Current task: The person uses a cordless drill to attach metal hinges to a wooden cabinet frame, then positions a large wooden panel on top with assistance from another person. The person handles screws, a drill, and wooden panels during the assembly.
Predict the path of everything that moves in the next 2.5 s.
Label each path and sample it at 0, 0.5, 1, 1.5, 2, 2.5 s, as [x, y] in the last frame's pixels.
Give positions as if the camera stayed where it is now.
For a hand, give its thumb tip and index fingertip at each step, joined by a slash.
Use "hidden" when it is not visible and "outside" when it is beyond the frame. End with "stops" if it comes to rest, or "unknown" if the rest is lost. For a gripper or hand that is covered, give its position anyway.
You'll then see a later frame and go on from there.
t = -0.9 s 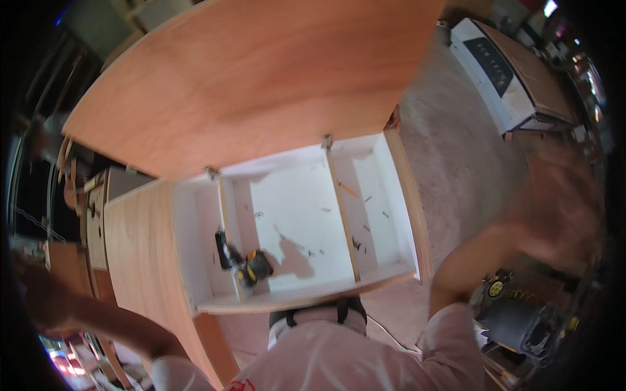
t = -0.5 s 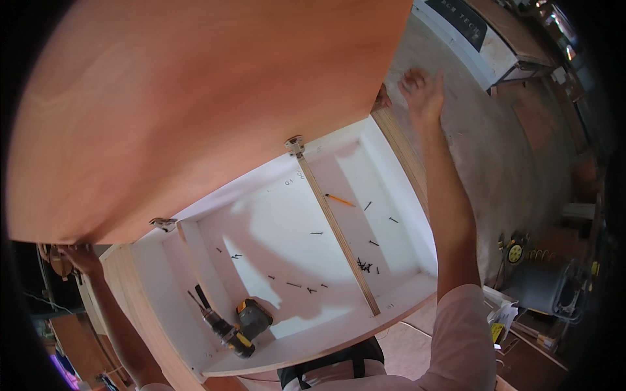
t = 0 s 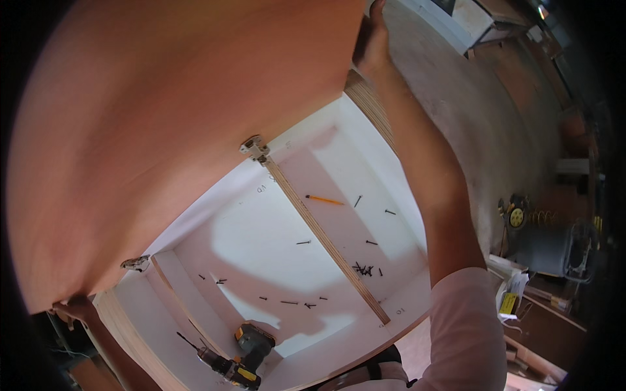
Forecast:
large wooden panel with hinges: [161, 112] [176, 101] [176, 95] [180, 91] [165, 108] [174, 90]
left hand: [52, 303]/[53, 286] [50, 301]/[51, 289] [50, 310]/[52, 294] [50, 305]/[49, 289] [55, 300]/[58, 282] [65, 288]/[74, 272]
right hand: [383, 2]/[340, 3] [368, 11]/[336, 28] [348, 7]/[320, 26] [359, 8]/[333, 26] [361, 33]/[341, 41] [396, 56]/[386, 54]

